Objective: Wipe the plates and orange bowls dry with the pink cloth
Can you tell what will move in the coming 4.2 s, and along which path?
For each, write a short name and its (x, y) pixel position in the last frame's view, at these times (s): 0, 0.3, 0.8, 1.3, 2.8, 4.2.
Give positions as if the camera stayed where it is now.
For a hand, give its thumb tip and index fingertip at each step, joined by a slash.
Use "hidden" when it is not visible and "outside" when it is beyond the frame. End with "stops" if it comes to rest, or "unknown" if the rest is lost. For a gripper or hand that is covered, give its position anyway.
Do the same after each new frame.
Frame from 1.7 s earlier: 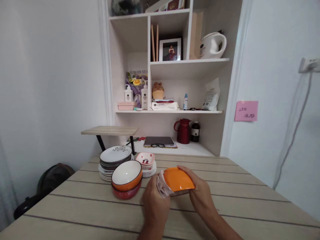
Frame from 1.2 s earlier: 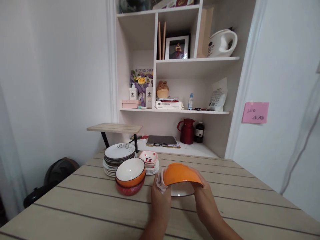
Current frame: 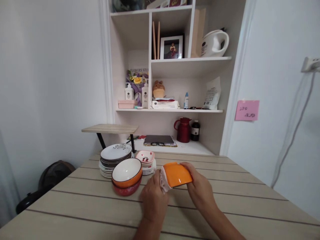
orange bowl with white inside: (177, 175) (175, 176) (174, 175) (164, 173) (175, 176) (176, 176)
pink cloth: (164, 180) (158, 180) (154, 181) (148, 177) (157, 185) (156, 181)
left hand: (157, 185)/(160, 170) (159, 183)/(157, 169) (163, 179)/(160, 168) (151, 178)/(148, 171) (164, 179)/(164, 178) (168, 178)/(163, 171)
right hand: (189, 180)/(180, 165) (187, 178)/(179, 166) (180, 174)/(174, 168) (180, 175)/(178, 159) (181, 171)/(178, 163) (183, 172)/(178, 163)

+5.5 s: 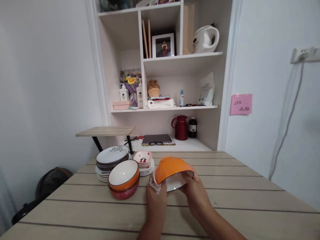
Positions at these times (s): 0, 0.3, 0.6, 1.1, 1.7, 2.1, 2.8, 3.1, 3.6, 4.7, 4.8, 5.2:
orange bowl with white inside: (173, 173) (174, 173) (170, 174) (171, 173) (174, 175) (175, 175) (174, 174) (167, 174) (177, 180) (171, 176) (172, 176) (174, 174)
pink cloth: hidden (157, 183) (152, 181) (156, 181) (159, 181) (160, 181) (154, 183) (152, 178) (166, 182) (154, 180) stops
right hand: (182, 171)/(178, 163) (179, 170)/(176, 166) (176, 173)/(174, 166) (180, 176)/(176, 158) (189, 178)/(176, 164) (190, 180)/(177, 163) (179, 170)/(174, 162) (178, 173)/(177, 159) (187, 185)/(173, 168) (181, 175)/(175, 164) (184, 177)/(175, 165) (183, 174)/(177, 164)

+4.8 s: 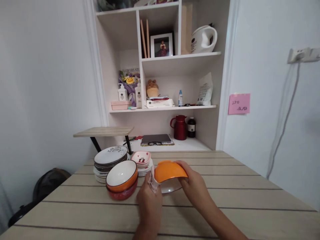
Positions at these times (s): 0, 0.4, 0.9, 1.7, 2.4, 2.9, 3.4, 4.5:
pink cloth: (153, 180) (153, 179) (153, 182) (163, 180) (150, 180) (151, 178) (163, 180) (149, 179)
left hand: (154, 182)/(151, 170) (161, 178)/(155, 166) (161, 177)/(158, 175) (153, 186)/(157, 170) (157, 181)/(153, 170) (153, 180)/(152, 173) (154, 186)/(157, 171) (152, 181)/(149, 173)
right hand: (182, 177)/(173, 165) (181, 174)/(175, 164) (176, 171)/(173, 168) (186, 183)/(174, 165) (180, 180)/(175, 165) (174, 174)/(175, 161) (183, 182)/(172, 164) (175, 174)/(172, 163)

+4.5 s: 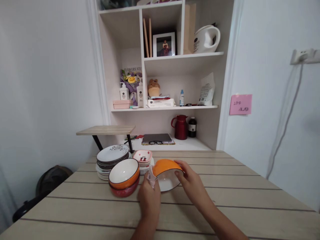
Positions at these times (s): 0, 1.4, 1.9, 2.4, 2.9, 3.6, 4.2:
orange bowl with white inside: (167, 175) (173, 174) (168, 174) (175, 177) (172, 174) stops
pink cloth: (151, 177) (153, 181) (151, 178) (164, 181) (153, 179) (154, 184) (154, 179)
left hand: (154, 179)/(151, 171) (163, 177)/(159, 171) (155, 176)/(154, 173) (158, 184)/(159, 170) (158, 180)/(154, 168) (161, 175)/(161, 177) (155, 181)/(152, 170)
right hand: (177, 173)/(174, 162) (180, 175)/(176, 162) (177, 175)/(173, 165) (187, 180)/(174, 164) (186, 179)/(175, 162) (177, 168)/(172, 163) (177, 169)/(181, 154)

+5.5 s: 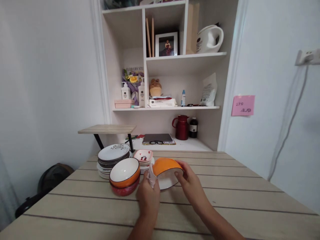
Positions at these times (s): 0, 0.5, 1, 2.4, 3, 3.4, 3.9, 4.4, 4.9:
orange bowl with white inside: (167, 173) (178, 181) (177, 175) (177, 173) (174, 183) (175, 174) (175, 174) (170, 176) (172, 182)
pink cloth: (152, 175) (169, 180) (158, 178) (157, 177) (172, 179) (173, 175) (180, 181) (179, 190) (182, 193)
left hand: (155, 178)/(152, 170) (162, 184)/(164, 172) (166, 179)/(162, 172) (162, 173)/(161, 171) (174, 183)/(166, 165) (160, 176)/(161, 166) (182, 193)/(180, 173) (179, 199)/(181, 179) (186, 209)/(186, 183)
right hand: (177, 172)/(175, 162) (188, 182)/(174, 168) (187, 179)/(180, 164) (183, 170)/(178, 168) (174, 176)/(170, 167) (181, 170)/(174, 170) (182, 169)/(179, 170) (178, 171)/(175, 165) (176, 173)/(172, 170)

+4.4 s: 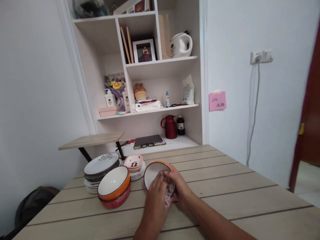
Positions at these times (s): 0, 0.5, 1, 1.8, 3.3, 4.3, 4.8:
orange bowl with white inside: (158, 179) (161, 184) (162, 173) (166, 181) (165, 177) (171, 180) (159, 174)
pink cloth: (169, 191) (172, 193) (169, 178) (167, 190) (172, 188) (172, 192) (168, 189)
left hand: (170, 199)/(170, 179) (177, 208)/(175, 182) (170, 186)/(176, 177) (168, 193)/(173, 188) (171, 191)/(176, 184) (173, 192)/(174, 187) (163, 188)/(168, 180)
right hand: (165, 172)/(162, 167) (164, 174)/(161, 172) (168, 164)/(167, 160) (172, 174)/(168, 165) (174, 172)/(169, 162) (175, 169)/(171, 161) (168, 179)/(169, 160)

